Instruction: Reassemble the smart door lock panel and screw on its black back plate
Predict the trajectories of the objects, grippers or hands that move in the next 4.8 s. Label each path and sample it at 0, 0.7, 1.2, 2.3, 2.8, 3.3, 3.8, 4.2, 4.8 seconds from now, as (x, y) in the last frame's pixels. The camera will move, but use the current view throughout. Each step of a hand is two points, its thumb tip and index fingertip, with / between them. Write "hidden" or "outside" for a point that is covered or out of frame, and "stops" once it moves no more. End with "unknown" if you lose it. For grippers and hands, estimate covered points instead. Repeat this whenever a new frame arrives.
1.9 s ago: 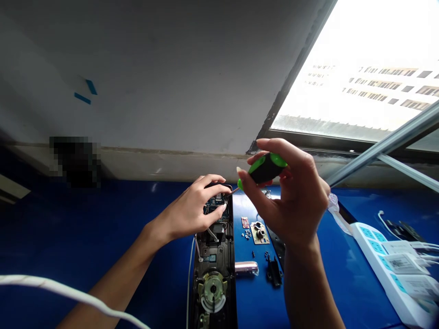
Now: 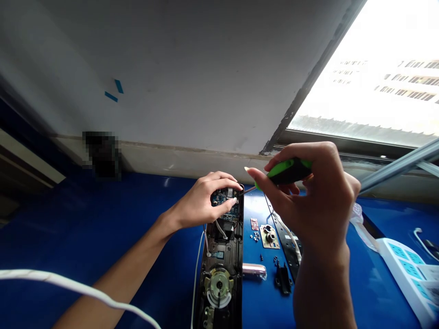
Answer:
green and black screwdriver: (280, 175) (276, 173) (280, 173) (278, 172) (279, 171) (278, 171) (280, 172) (317, 168) (340, 182)
left hand: (234, 200)/(243, 191) (236, 202)/(243, 192) (236, 202)/(244, 192) (235, 201)/(242, 191) (234, 202)/(243, 192) (235, 202)/(242, 192) (235, 203)/(242, 192) (238, 201)/(242, 190) (260, 215)/(264, 221)
right hand: (261, 174)/(274, 167) (263, 183)/(272, 154) (263, 176)/(276, 158) (264, 175)/(276, 154) (264, 180)/(273, 155) (261, 181)/(275, 151) (267, 177)/(278, 154) (290, 174)/(331, 143) (318, 198)/(340, 161)

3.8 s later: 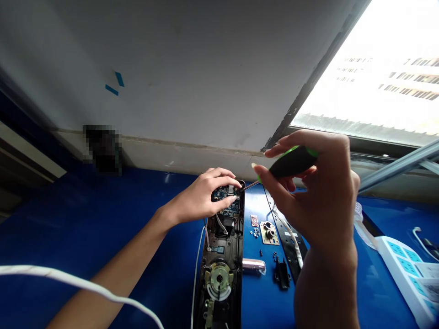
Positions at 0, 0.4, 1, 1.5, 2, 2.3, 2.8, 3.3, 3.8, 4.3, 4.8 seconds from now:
green and black screwdriver: (283, 166) (322, 161) (344, 177) (336, 207) (340, 204) (325, 193) (280, 157) (241, 158) (232, 163) (249, 165) (240, 165)
left hand: (236, 199)/(243, 188) (239, 197)/(243, 186) (261, 210)/(265, 216) (257, 218)/(259, 228) (263, 220)/(262, 230) (255, 203)/(261, 197) (217, 195)/(225, 179) (213, 199)/(223, 184) (218, 200)/(227, 177) stops
right hand: (269, 172)/(282, 148) (293, 168)/(338, 136) (320, 193)/(345, 155) (331, 216)/(325, 192) (334, 214)/(331, 190) (313, 206)/(317, 172) (266, 168)/(309, 124) (233, 173)/(251, 125) (224, 175)/(233, 127) (229, 171)/(251, 146) (218, 167)/(233, 150)

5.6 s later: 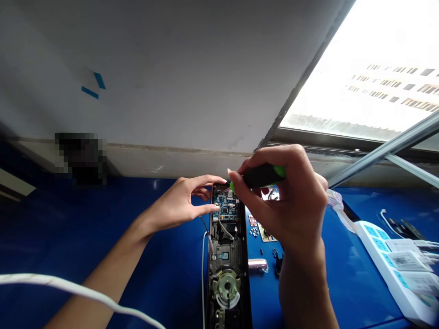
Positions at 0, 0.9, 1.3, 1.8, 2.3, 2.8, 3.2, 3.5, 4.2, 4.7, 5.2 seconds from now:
green and black screwdriver: (255, 178) (249, 183) (251, 180) (251, 178) (250, 178) (254, 179) (269, 175) (340, 182) (334, 206) (352, 210) (317, 213)
left hand: (221, 209)/(227, 182) (220, 209)/(228, 183) (220, 209)/(228, 184) (221, 209)/(228, 184) (221, 208)/(228, 183) (221, 208)/(228, 184) (222, 208)/(227, 181) (230, 205)/(231, 199) (259, 221)/(262, 230) (257, 223)/(260, 233) (269, 269)/(269, 241)
right hand: (240, 178)/(245, 168) (239, 183)/(239, 172) (240, 187)/(242, 170) (242, 185)/(245, 169) (240, 188)/(242, 163) (241, 186)/(249, 160) (256, 183)/(266, 155) (308, 181)/(342, 152) (322, 209)/(314, 189) (333, 212)/(329, 192) (300, 214)/(303, 199)

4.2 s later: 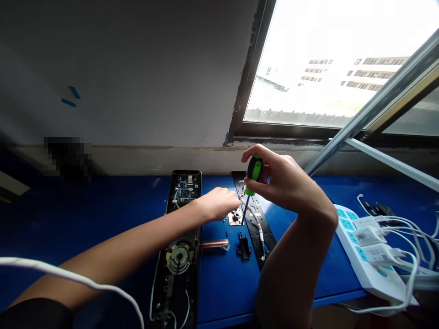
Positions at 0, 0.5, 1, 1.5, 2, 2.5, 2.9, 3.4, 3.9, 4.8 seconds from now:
green and black screwdriver: (253, 177) (262, 178) (235, 182) (209, 186) (209, 183) (211, 192) (211, 213) (204, 223) (202, 225) (202, 225)
open smart door lock panel: (180, 252) (180, 252) (180, 252) (176, 250) (172, 231) (176, 219) (179, 216) (175, 218) stops
left hand: (220, 205)/(223, 213) (220, 207)/(222, 216) (215, 240)/(219, 218) (195, 234)/(204, 215) (191, 210)/(196, 195) (193, 201)/(199, 186) (195, 199)/(200, 183) (188, 196)/(196, 190) (171, 209)/(172, 205) (173, 211)/(163, 227)
right hand: (251, 183)/(243, 166) (257, 183)/(251, 166) (229, 187)/(231, 174) (206, 191)/(207, 181) (206, 186)/(208, 179) (209, 191)/(209, 187) (211, 216)/(211, 210) (203, 219)/(204, 216) (200, 203)/(204, 205) (197, 207)/(206, 210)

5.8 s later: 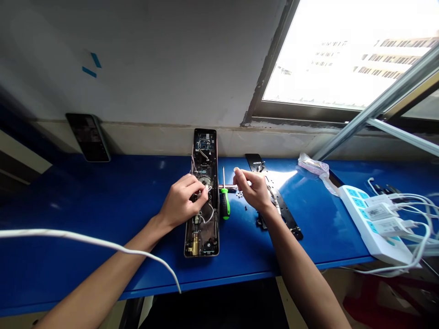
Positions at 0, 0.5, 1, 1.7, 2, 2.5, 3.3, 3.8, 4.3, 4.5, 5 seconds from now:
green and black screwdriver: (224, 197) (224, 197) (224, 197) (224, 197) (224, 197) (224, 197) (225, 198) (227, 195) (238, 178) stops
open smart door lock panel: (204, 187) (204, 187) (204, 187) (204, 187) (204, 187) (204, 187) (204, 187) (204, 187) (204, 189) (202, 190) (197, 198)
left hand: (206, 188)/(205, 196) (208, 189)/(211, 191) (209, 190)/(211, 192) (209, 190)/(212, 192) (209, 190)/(211, 193) (208, 189)/(209, 194) (211, 193)/(212, 196) (205, 185)/(208, 186) (194, 174)/(191, 157) (192, 175)/(193, 156) (190, 174)/(193, 156)
right hand: (235, 171)/(238, 188) (227, 179)/(241, 193) (228, 178)/(242, 192) (231, 175)/(233, 181) (232, 177)/(230, 181) (230, 179)/(229, 183) (220, 195)/(221, 186) (219, 191)/(222, 185) (235, 175)/(240, 175) stops

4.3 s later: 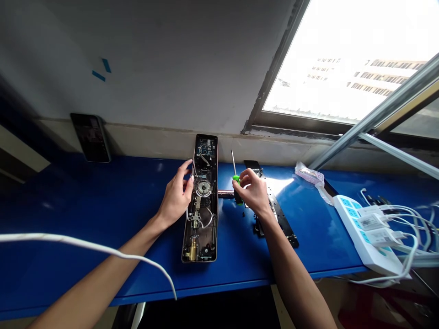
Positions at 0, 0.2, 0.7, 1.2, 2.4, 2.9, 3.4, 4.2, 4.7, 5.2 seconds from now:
green and black screwdriver: (237, 184) (236, 183) (238, 183) (236, 183) (247, 174) (255, 144) (256, 153) (258, 153) (257, 157) (251, 158)
open smart door lock panel: (203, 194) (201, 194) (197, 202) (201, 216) (207, 221) stops
left hand: (195, 178)/(193, 161) (192, 179)/(194, 161) (191, 178)/(194, 161) (192, 181)/(196, 167) (225, 192)/(230, 189) (241, 191)/(239, 191) (233, 174)/(239, 180) (233, 176)/(238, 183) stops
right hand: (234, 181)/(239, 181) (233, 181)/(238, 180) (234, 181)/(238, 178) (232, 182)/(235, 179) (241, 173)/(248, 167) (247, 151)/(252, 137) (250, 165)/(251, 156) (253, 161)/(252, 154) (252, 165)/(249, 158) (245, 165)/(243, 159)

